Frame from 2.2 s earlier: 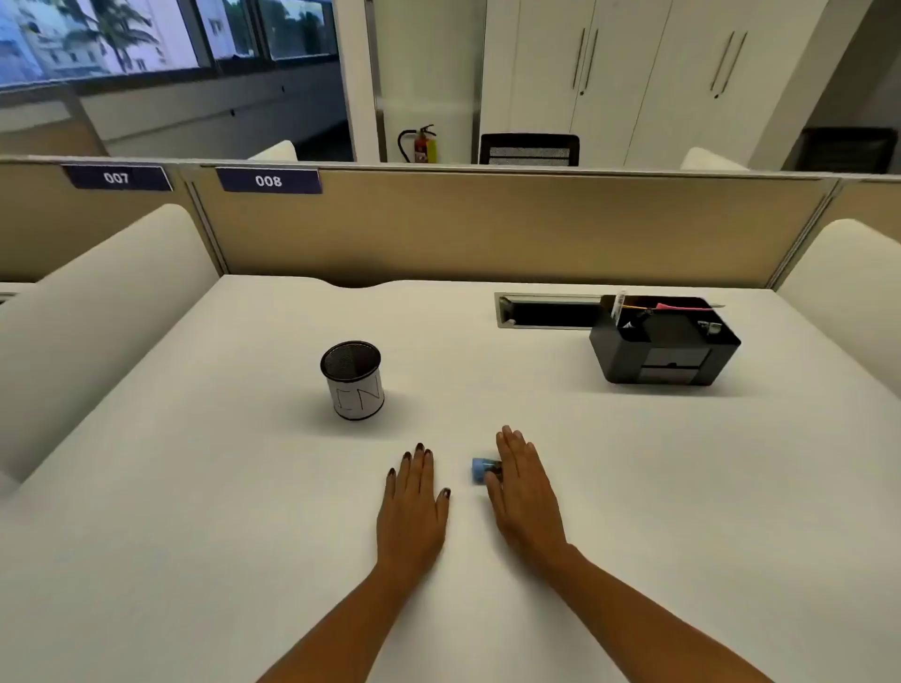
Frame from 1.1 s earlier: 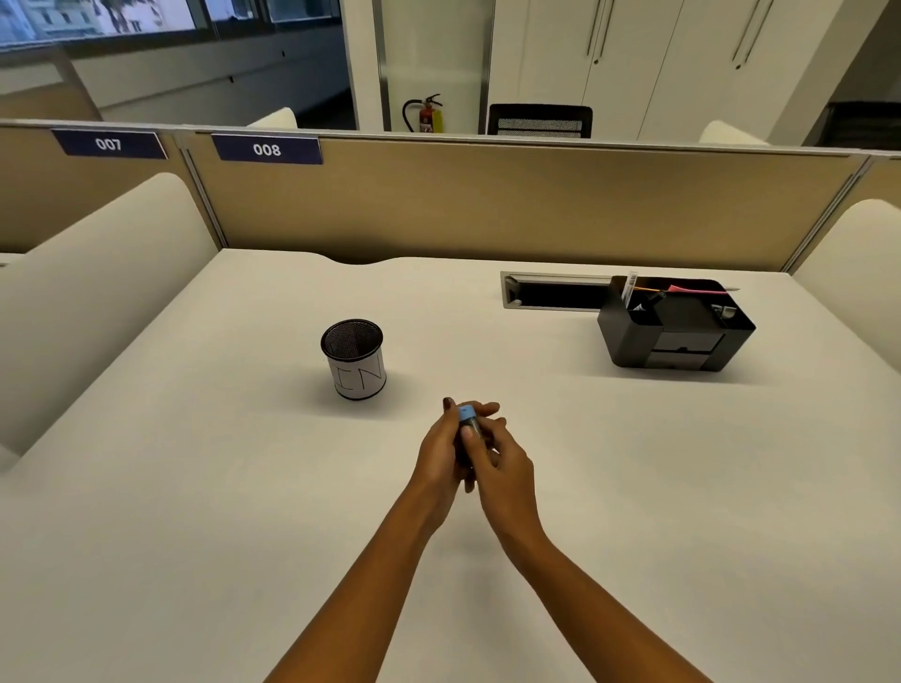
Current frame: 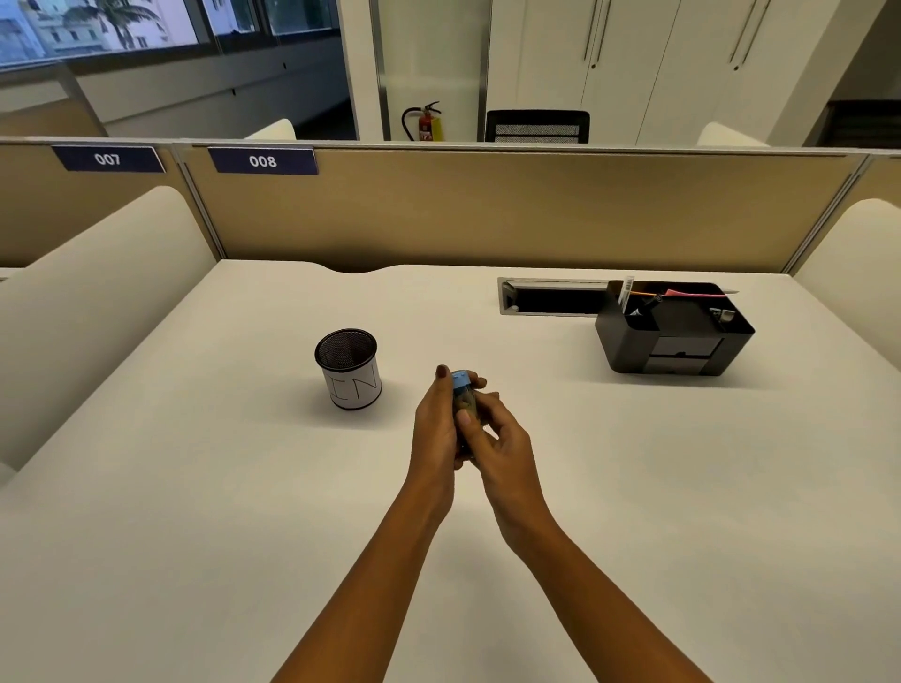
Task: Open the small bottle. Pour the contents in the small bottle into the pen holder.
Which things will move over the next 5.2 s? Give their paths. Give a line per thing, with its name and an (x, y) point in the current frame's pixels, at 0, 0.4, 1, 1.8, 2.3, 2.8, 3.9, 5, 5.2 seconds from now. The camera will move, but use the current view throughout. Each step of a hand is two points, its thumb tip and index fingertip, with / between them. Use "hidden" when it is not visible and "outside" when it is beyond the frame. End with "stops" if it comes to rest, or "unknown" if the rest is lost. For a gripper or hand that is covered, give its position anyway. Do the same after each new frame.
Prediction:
small clear bottle: (465, 413) (472, 403) (507, 416) (519, 429) (477, 393) (407, 335) (363, 329) (368, 321) (378, 319)
blue bottle cap: (460, 380) (459, 365) (460, 434) (462, 493) stops
left hand: (445, 366)/(485, 382) (439, 354)/(479, 358) (476, 430)/(465, 424) (484, 504)/(465, 469) (408, 454)/(384, 429) (367, 398)/(316, 382) (371, 387)/(325, 366) (373, 385)/(324, 364) (359, 385)/(318, 369)
right hand: (462, 411)/(460, 393) (464, 412)/(469, 388) (505, 412)/(506, 400) (514, 429)/(522, 411) (476, 405)/(479, 382) (411, 340)/(416, 333) (372, 321)/(389, 306) (373, 322)/(390, 299) (386, 323)/(400, 301)

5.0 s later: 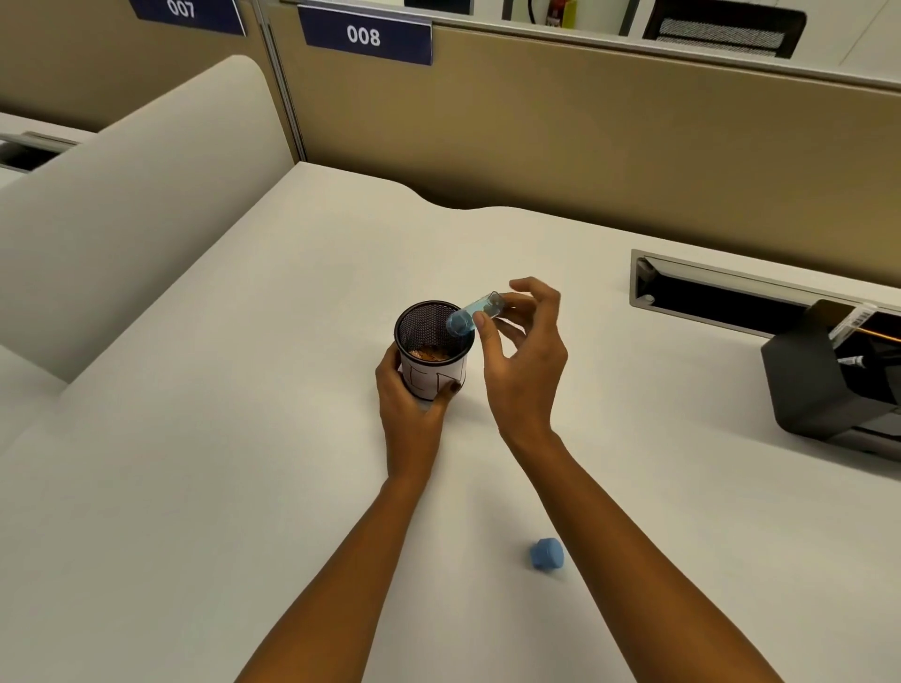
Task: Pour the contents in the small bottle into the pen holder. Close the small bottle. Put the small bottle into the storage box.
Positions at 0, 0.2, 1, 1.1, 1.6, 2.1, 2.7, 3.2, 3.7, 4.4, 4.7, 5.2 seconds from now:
small clear bottle: (476, 313) (491, 315) (646, 461) (655, 479) (651, 543) (613, 578) (602, 581) (585, 601) (584, 605) (622, 553) (692, 520) outside
blue bottle cap: (546, 553) (546, 553) (546, 553) (546, 553) (548, 529) (562, 528) (569, 541) (581, 546) (595, 552) (596, 512) (675, 484) outside
left hand: (458, 382)/(403, 342) (442, 378)/(395, 345) (561, 516)/(545, 471) (579, 545)/(565, 490) (549, 537)/(550, 517) (562, 530)/(574, 528) (567, 539)/(568, 522) (583, 538)/(601, 540) (600, 544)/(612, 551) (596, 509)/(602, 493) (622, 484)/(631, 464) (853, 459)/(820, 391)
right hand: (481, 313)/(512, 286) (501, 321)/(528, 294) (661, 476)/(693, 464) (672, 493)/(703, 483) (676, 558)/(698, 548) (623, 597)/(650, 579) (596, 616)/(633, 602) (544, 666)/(600, 543) (530, 666)/(593, 543) (611, 579)/(642, 557) (708, 554)/(726, 543) outside

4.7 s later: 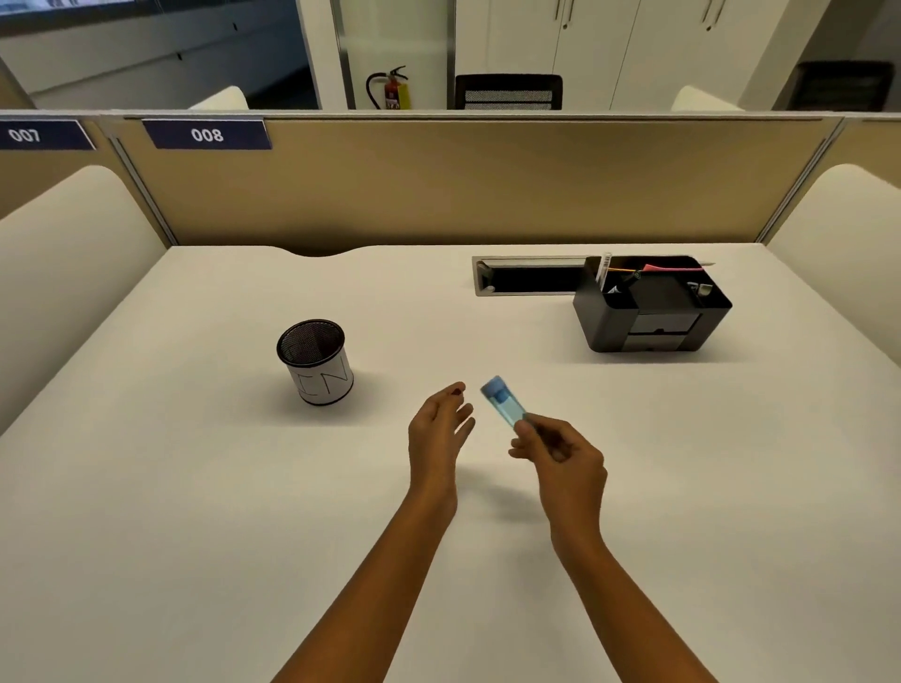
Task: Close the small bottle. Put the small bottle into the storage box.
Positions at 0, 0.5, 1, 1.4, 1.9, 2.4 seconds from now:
small clear bottle: (508, 407) (646, 350) (710, 283) (697, 278) (689, 290) (690, 285)
blue bottle cap: (494, 389) (637, 329) (704, 262) (688, 261) (679, 275) (681, 270)
left hand: (457, 398)/(464, 386) (596, 340)/(571, 306) (637, 336)/(623, 298) (633, 337)/(624, 300) (633, 338)/(624, 301) (629, 345)/(621, 300)
right hand: (521, 425)/(530, 414) (655, 368)/(666, 361) (711, 299)/(726, 299) (698, 290)/(713, 288) (693, 297)/(707, 296) (693, 298)/(714, 294)

